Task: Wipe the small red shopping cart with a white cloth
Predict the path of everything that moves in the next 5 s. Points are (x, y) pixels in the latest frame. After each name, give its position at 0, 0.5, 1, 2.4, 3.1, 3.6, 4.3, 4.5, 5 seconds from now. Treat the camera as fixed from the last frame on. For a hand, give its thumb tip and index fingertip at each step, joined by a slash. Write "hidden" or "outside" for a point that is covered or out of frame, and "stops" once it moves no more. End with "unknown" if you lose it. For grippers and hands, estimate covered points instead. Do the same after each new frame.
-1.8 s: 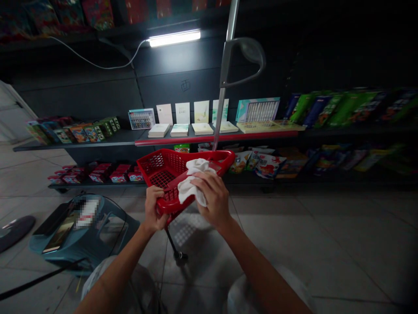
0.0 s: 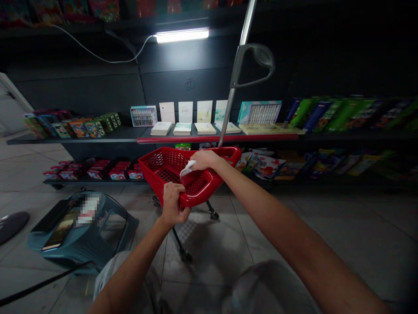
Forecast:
white cloth: (189, 167) (197, 159) hidden (220, 148) (228, 150) (201, 168) (220, 153) stops
left hand: (188, 204)/(186, 195) (194, 202)/(192, 191) (194, 201)/(192, 191) (188, 200)/(188, 192) (185, 200)/(182, 194) (184, 200)/(181, 193) (188, 200)/(185, 192) (190, 207)/(187, 194) (213, 192)/(201, 190)
right hand: (191, 167)/(194, 164) (200, 161)/(203, 155) unknown

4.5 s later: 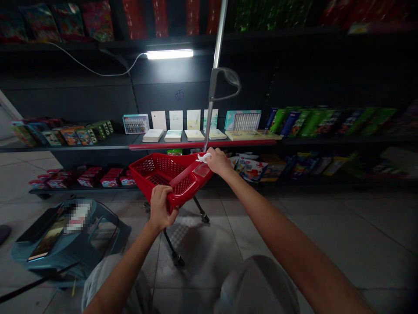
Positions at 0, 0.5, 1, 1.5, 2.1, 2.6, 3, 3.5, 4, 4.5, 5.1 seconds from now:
small red shopping cart: (174, 179) (171, 179) (170, 181) (168, 182) (166, 187) (172, 194) (179, 192) stops
white cloth: (203, 158) (203, 156) (204, 157) (205, 160) (205, 174) (209, 189) (212, 194) (192, 205) (155, 202) (192, 213) (178, 150)
left hand: (178, 206)/(174, 194) (197, 192)/(188, 190) (200, 191)/(187, 189) (196, 194)/(183, 192) (173, 208)/(160, 206) (155, 210)/(148, 212) (153, 195)/(147, 200) (140, 186)/(144, 191) (152, 187)/(155, 181) (142, 179)/(149, 174) (161, 193)/(159, 204)
right hand: (209, 156)/(207, 155) (207, 155)/(207, 154) (206, 156)/(207, 155) (210, 159)/(208, 159) (213, 174)/(207, 170) (219, 193)/(212, 187) (224, 200)/(216, 193) (204, 210)/(198, 202) (161, 214)/(156, 203) (201, 216)/(193, 211) (182, 154)/(187, 143)

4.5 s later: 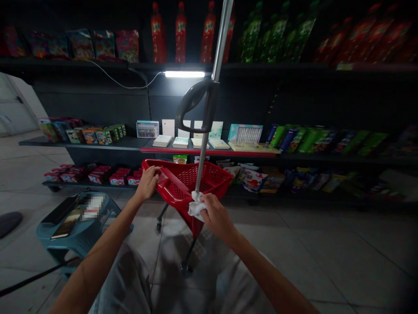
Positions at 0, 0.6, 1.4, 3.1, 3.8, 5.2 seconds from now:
white cloth: (197, 206) (191, 154) (176, 184) (159, 131) (156, 141) (177, 176)
left hand: (157, 176)/(162, 173) (172, 189)/(169, 198) (171, 178)/(165, 184) (159, 166)/(158, 171) (159, 167)/(158, 171) (156, 165)/(155, 169)
right hand: (204, 209)/(198, 205) (194, 158)/(198, 149) (179, 184)/(178, 179) (159, 134)/(162, 131) (157, 141)/(160, 140) (180, 177)/(181, 177)

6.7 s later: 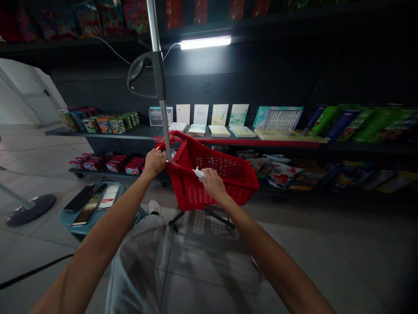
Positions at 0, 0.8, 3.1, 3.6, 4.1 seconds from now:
white cloth: (200, 174) (229, 181) hidden (212, 181) (239, 184)
right hand: (205, 178)/(202, 172) (235, 184)/(232, 180) unknown

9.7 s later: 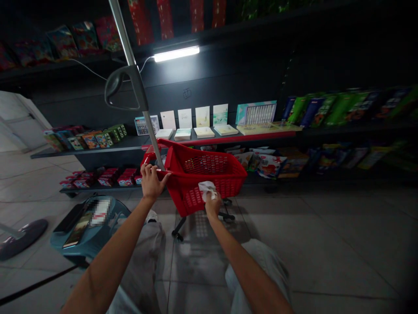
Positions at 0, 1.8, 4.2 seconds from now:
white cloth: (207, 189) (204, 197) hidden

